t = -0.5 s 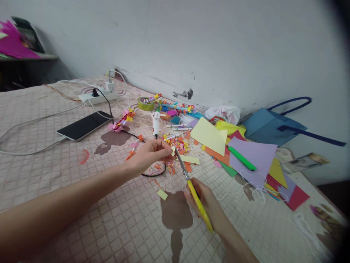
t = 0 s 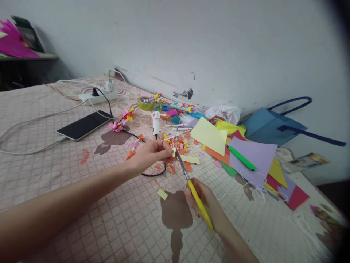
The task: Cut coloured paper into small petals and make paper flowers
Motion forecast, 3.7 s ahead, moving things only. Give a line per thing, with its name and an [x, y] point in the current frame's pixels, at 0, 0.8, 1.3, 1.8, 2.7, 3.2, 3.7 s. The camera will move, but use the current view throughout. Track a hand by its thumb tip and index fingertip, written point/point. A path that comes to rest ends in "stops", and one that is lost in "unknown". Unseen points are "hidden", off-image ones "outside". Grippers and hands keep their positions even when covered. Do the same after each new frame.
yellow and red handled scissors: [190, 185] [191, 185] [192, 183] [193, 180] [194, 180] [195, 178] [200, 174]
small pale yellow paper petal: [173, 152] [173, 152] [172, 152] [166, 156] [147, 150] [139, 147] [139, 147]
small pale yellow paper rectangle: [162, 194] [162, 194] [162, 194] [162, 194] [162, 194] [164, 196] [179, 185]
left hand: [176, 152]/[172, 154] [175, 151]/[171, 153] [174, 151]/[170, 153] [168, 154]/[164, 155] [148, 144]/[147, 145] [163, 193]/[163, 193] [181, 186]/[178, 183]
right hand: [180, 192]/[188, 194] [181, 190]/[189, 195] [184, 189]/[189, 195] [189, 185]/[188, 192] [189, 185]/[189, 191] [191, 182]/[189, 189] [183, 183]/[189, 181]

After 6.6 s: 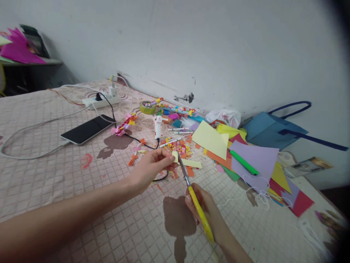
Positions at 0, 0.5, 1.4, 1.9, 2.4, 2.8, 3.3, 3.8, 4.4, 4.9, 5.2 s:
yellow and red handled scissors: [191, 190] [191, 190] [191, 190] [191, 189] [191, 189] [197, 185] [205, 178] [204, 178] [198, 182] [202, 179] [202, 180]
small pale yellow paper rectangle: [175, 156] [175, 157] [174, 156] [174, 156] [174, 154] [178, 162] [184, 183] [186, 194] [183, 196] [184, 193] [182, 181]
left hand: [177, 158]/[173, 161] [178, 158]/[173, 161] [177, 157]/[173, 160] [175, 156]/[172, 158] [174, 154]/[171, 156] [179, 161]/[173, 164] [187, 182]/[180, 184] [189, 192]/[192, 191] [186, 197]/[185, 191] [187, 195]/[181, 198] [185, 181]/[179, 184]
right hand: [181, 197]/[189, 203] [182, 196]/[189, 202] [182, 196]/[189, 203] [182, 195]/[189, 202] [183, 194]/[188, 202] [190, 189]/[191, 197] [190, 189]/[194, 189] [190, 189]/[191, 190] [184, 193]/[190, 189] [186, 189]/[191, 189] [190, 187]/[192, 190]

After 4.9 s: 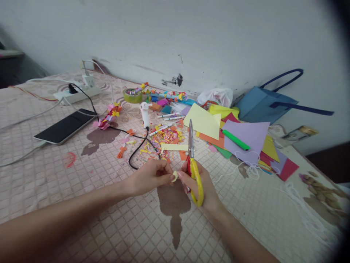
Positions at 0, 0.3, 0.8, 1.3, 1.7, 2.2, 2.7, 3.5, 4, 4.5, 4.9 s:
yellow and red handled scissors: [192, 161] [192, 162] [181, 173] [180, 174] [180, 174] [180, 174] [180, 175] [181, 173] [181, 173] [188, 167] [193, 161]
small pale yellow paper rectangle: [174, 176] [171, 165] [161, 143] [160, 142] [160, 142] [160, 141] [160, 142] [159, 141] [159, 141] [158, 141] [173, 166]
left hand: [178, 178]/[172, 182] [174, 165]/[169, 169] [161, 141]/[159, 146] [160, 140]/[159, 146] [160, 140]/[159, 146] [160, 140]/[159, 145] [160, 140]/[159, 145] [160, 139]/[158, 143] [160, 138]/[157, 143] [161, 141]/[157, 146] [175, 165]/[170, 170]
right hand: [176, 172]/[182, 171] [179, 170]/[183, 173] [172, 182]/[179, 184] [170, 182]/[178, 185] [170, 180]/[179, 185] [170, 180]/[180, 185] [171, 181]/[179, 184] stops

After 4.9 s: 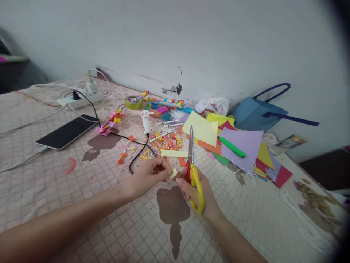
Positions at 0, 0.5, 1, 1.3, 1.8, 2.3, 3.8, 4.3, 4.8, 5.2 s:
yellow and red handled scissors: [192, 168] [191, 171] [179, 182] [179, 182] [180, 182] [179, 181] [198, 166] [186, 176] [181, 182] [181, 182]
small pale yellow paper rectangle: [173, 173] [171, 167] [162, 151] [162, 150] [162, 151] [161, 151] [179, 184] [168, 161] [163, 151] [162, 152]
left hand: [175, 172]/[170, 176] [173, 167]/[169, 171] [163, 150]/[161, 155] [163, 150]/[161, 154] [163, 150]/[161, 154] [162, 150]/[161, 154] [179, 179]/[177, 181] [170, 159]/[166, 164] [164, 151]/[161, 155] [164, 150]/[161, 155]
right hand: [176, 180]/[182, 178] [182, 174]/[183, 182] [170, 188]/[177, 194] [170, 188]/[178, 195] [170, 188]/[178, 193] [169, 187]/[178, 193] [181, 177]/[186, 177] [179, 182]/[182, 189] [172, 187]/[180, 194] [172, 187]/[180, 193]

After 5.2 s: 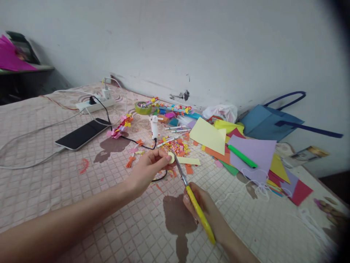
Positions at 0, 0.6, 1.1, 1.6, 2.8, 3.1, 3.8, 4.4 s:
yellow and red handled scissors: [189, 190] [198, 178] [194, 178] [204, 174] [194, 186] [191, 189] stops
small pale yellow paper rectangle: [171, 158] [181, 183] [180, 196] [182, 184] [172, 155] stops
left hand: [173, 156]/[170, 161] [186, 182]/[177, 186] [185, 196]/[178, 199] [187, 189]/[178, 190] [173, 155]/[168, 159] [173, 155]/[168, 160] [173, 155]/[168, 158] [171, 154]/[167, 157]
right hand: [180, 195]/[188, 202] [190, 186]/[192, 190] [181, 192]/[189, 186] [188, 183]/[193, 183] unknown

